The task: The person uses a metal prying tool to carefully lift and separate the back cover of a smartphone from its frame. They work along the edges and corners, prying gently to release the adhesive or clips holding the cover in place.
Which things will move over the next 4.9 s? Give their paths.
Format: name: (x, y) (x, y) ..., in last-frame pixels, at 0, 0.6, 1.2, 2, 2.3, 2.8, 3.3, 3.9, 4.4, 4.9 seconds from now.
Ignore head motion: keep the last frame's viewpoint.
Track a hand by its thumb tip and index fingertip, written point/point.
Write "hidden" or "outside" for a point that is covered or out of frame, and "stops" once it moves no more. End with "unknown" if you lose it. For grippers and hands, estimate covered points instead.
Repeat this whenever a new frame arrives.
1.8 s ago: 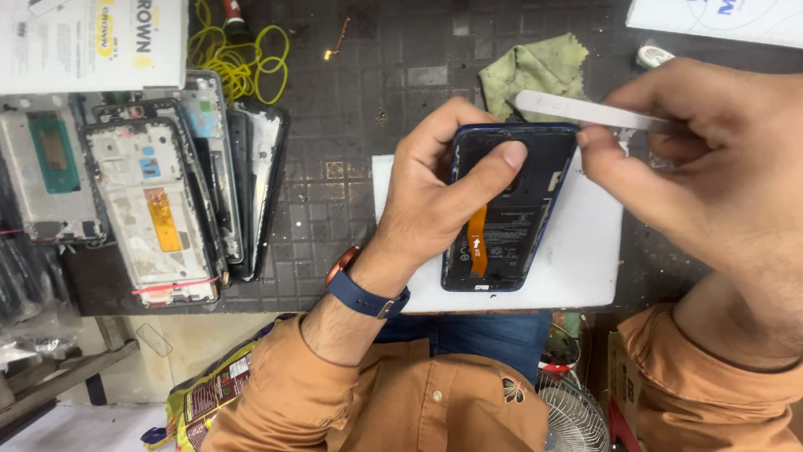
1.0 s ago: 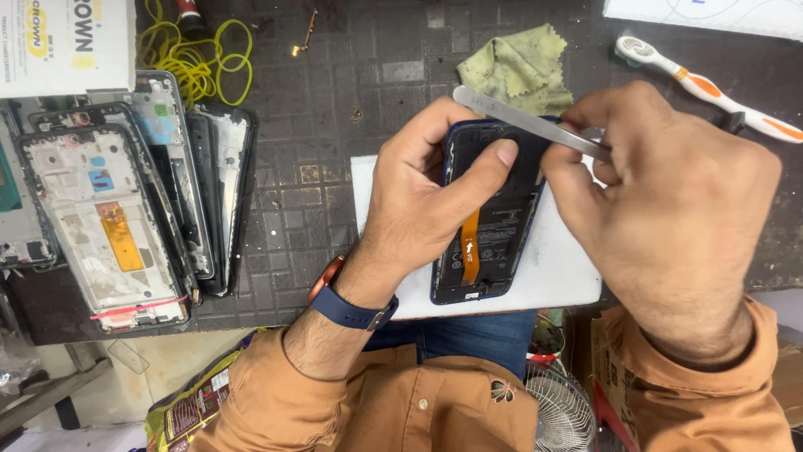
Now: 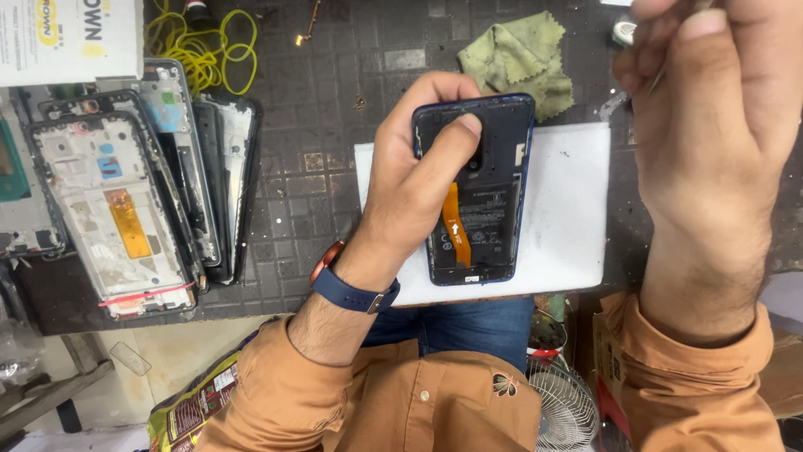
blue smartphone with exposed battery: (474, 191) (476, 188) (477, 175) (481, 183) (478, 188) (473, 222) (481, 221) stops
metal tweezers: (678, 44) (650, 40) (640, 29) (596, 41) (608, 49) (629, 244) (626, 228) (606, 231) (602, 226) (609, 185)
left hand: (474, 122)/(486, 107) (506, 126)/(508, 90) (509, 115)/(509, 81) (515, 126)/(514, 101) (507, 130)/(507, 104) (511, 155)/(511, 134) (521, 161)/(517, 144) (517, 159)/(514, 140) (517, 160)/(514, 147) (519, 165)/(511, 153)
right hand: (714, 47)/(660, 57) (604, 66)/(629, 46) (585, 55)/(592, 56) (563, 58)/(565, 63) (587, 67)/(583, 73) (565, 189)/(593, 196) (574, 176)/(598, 198) (555, 173)/(585, 198) (548, 173)/(578, 196) (568, 168)/(583, 169)

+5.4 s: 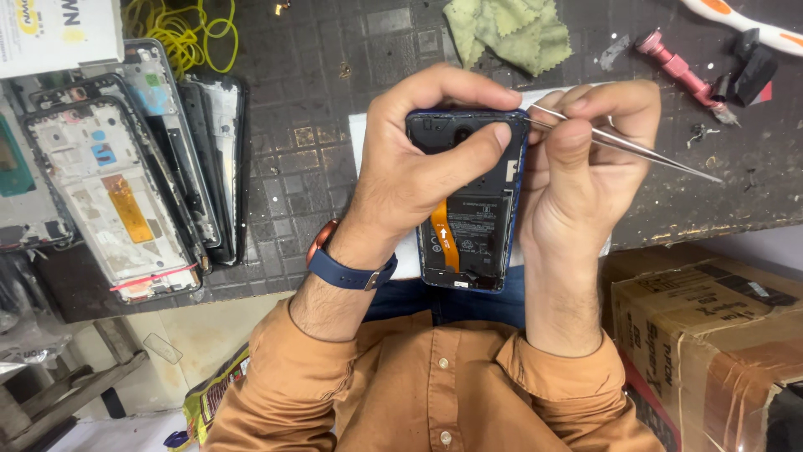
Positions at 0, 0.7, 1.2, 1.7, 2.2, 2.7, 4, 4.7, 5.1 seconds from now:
blue smartphone with exposed battery: (467, 201) (469, 208) (467, 216) (465, 222) stops
metal tweezers: (622, 144) (624, 160) (633, 168) (640, 167) (638, 188) (629, 180) (603, 185) (615, 191) (613, 192)
left hand: (503, 133)/(503, 113) (511, 141)/(513, 131) (525, 163)/(523, 136) (513, 156)/(506, 143) (519, 171)/(515, 161) (536, 195)/(538, 82) (534, 192)/(539, 123) (541, 194)/(534, 138) (539, 194)/(531, 141)
right hand: (569, 135)/(579, 125) (580, 148)/(569, 158) (589, 132)/(572, 170) (583, 140)/(577, 158) (660, 201)/(683, 186) (622, 183)/(641, 174) (580, 179)/(598, 179) (570, 186)/(598, 174) (567, 189)/(600, 170)

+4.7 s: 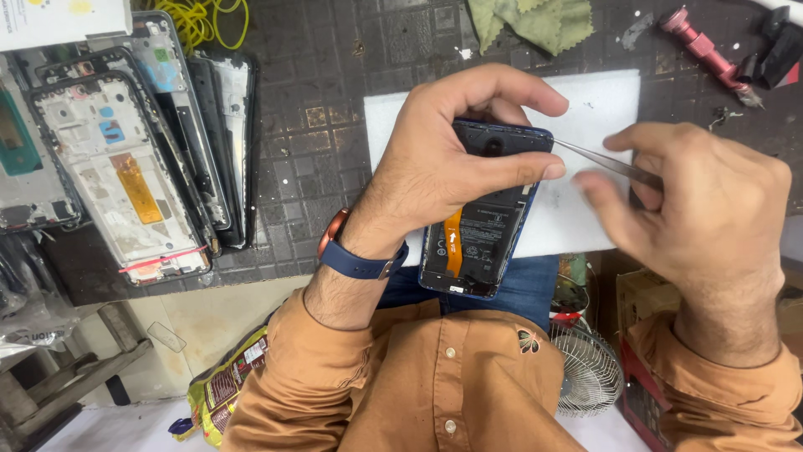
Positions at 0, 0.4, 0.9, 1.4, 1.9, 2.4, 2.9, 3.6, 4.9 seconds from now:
metal tweezers: (634, 173) (632, 175) (632, 176) (626, 173) (620, 168) (619, 173) (616, 169) (618, 177) (624, 173)
left hand: (559, 176)/(552, 117) (556, 175)/(549, 120) (553, 181)/(548, 120) (555, 180)/(543, 125) (556, 180)/(541, 125) (556, 180)/(541, 125) (557, 182)/(540, 130) (557, 182)/(540, 133) (564, 191)/(551, 124)
right hand: (586, 169)/(616, 157) (583, 173)/(618, 152) (582, 174)/(613, 157) (588, 162)/(621, 155) (591, 156)/(615, 157) (585, 158)/(610, 156) (594, 156)/(616, 157) (565, 158)/(606, 158) (567, 158)/(604, 152)

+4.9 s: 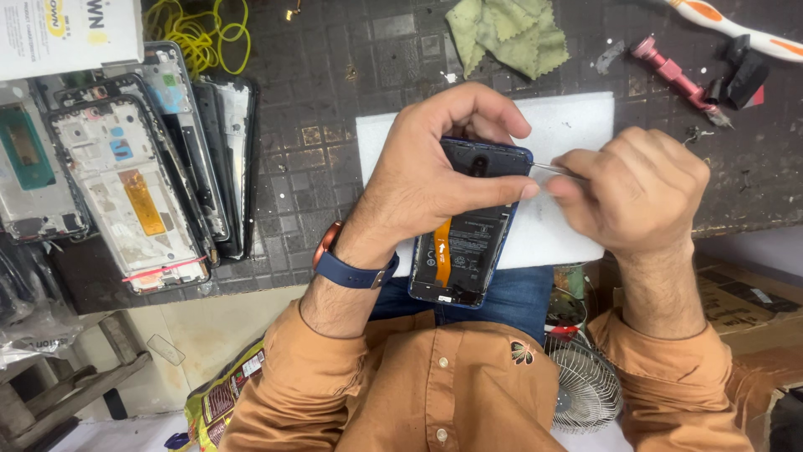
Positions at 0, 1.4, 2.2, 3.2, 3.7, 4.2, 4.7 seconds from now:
metal tweezers: (593, 181) (600, 164) (601, 140) (596, 134) (592, 138) (589, 143) (588, 146)
right hand: (541, 168)/(574, 162) (549, 166)/(571, 149) (571, 146)/(592, 125) (578, 149)/(598, 127) (569, 153)/(589, 133) (573, 156)/(590, 142) (567, 157)/(581, 134)

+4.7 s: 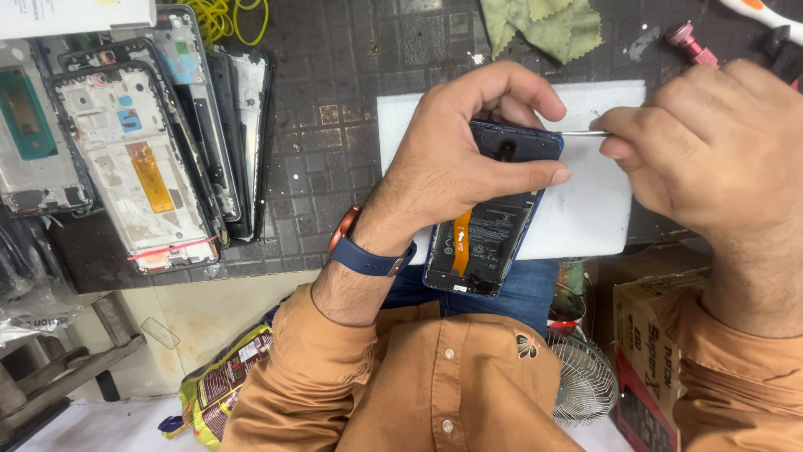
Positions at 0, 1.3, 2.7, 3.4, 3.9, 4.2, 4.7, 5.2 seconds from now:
blue smartphone with exposed battery: (488, 208) (499, 216) (495, 220) (486, 224) (485, 226) (494, 252) (521, 202) (519, 162)
metal tweezers: (625, 133) (647, 123) (625, 119) (791, 134) (750, 92) (796, 92) (714, 111) (691, 129)
left hand: (564, 179)/(555, 117) (560, 130)/(553, 132) (544, 129)/(533, 124) (523, 116)/(507, 133) (498, 92)/(476, 121) (534, 73)/(496, 89) (639, 116)/(625, 102) (623, 127)/(609, 121)
right hand: (600, 144)/(619, 120) (601, 116)/(584, 110) (612, 114)/(607, 122) (725, 92)/(709, 102) (743, 102)/(738, 100) (780, 105)/(759, 101) (687, 119)/(682, 104) (653, 126)/(675, 111)

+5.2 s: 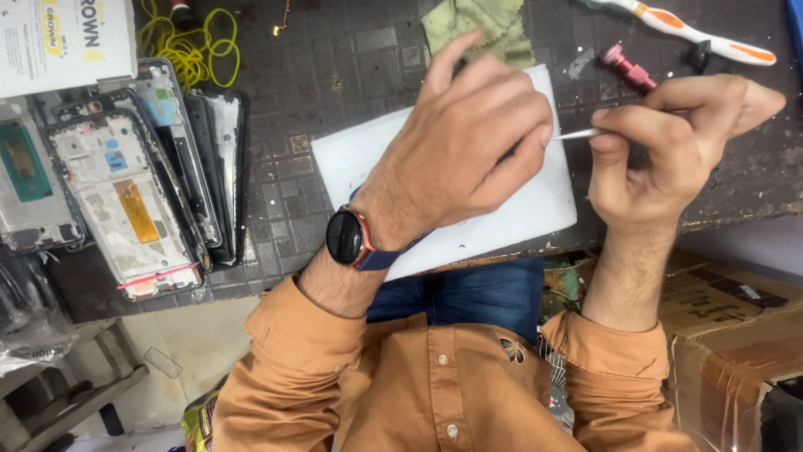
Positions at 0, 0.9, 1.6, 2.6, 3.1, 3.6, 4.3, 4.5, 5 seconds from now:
blue smartphone with exposed battery: (427, 213) (427, 213) (427, 213) (427, 213) (427, 213) (465, 153) (452, 189) (464, 181) (469, 177)
metal tweezers: (621, 128) (626, 142) (645, 134) (675, 107) (706, 94) (726, 38) (689, 124) (692, 110) (614, 279)
left hand: (545, 131)/(535, 127) (519, 162)/(523, 154) (480, 121)/(472, 124) (449, 82)/(418, 112) (380, 18)/(385, 18) (510, 185)/(489, 68) (510, 199)/(508, 123) (521, 150)/(515, 116) (524, 155)/(517, 118)
right hand: (586, 128)/(607, 113) (560, 145)/(592, 145) (622, 138)/(631, 127) (639, 112)/(648, 116) (686, 94)/(675, 84) (694, 72)/(686, 52) (672, 109)/(683, 90) (704, 109)/(703, 82) (589, 261)/(612, 252)

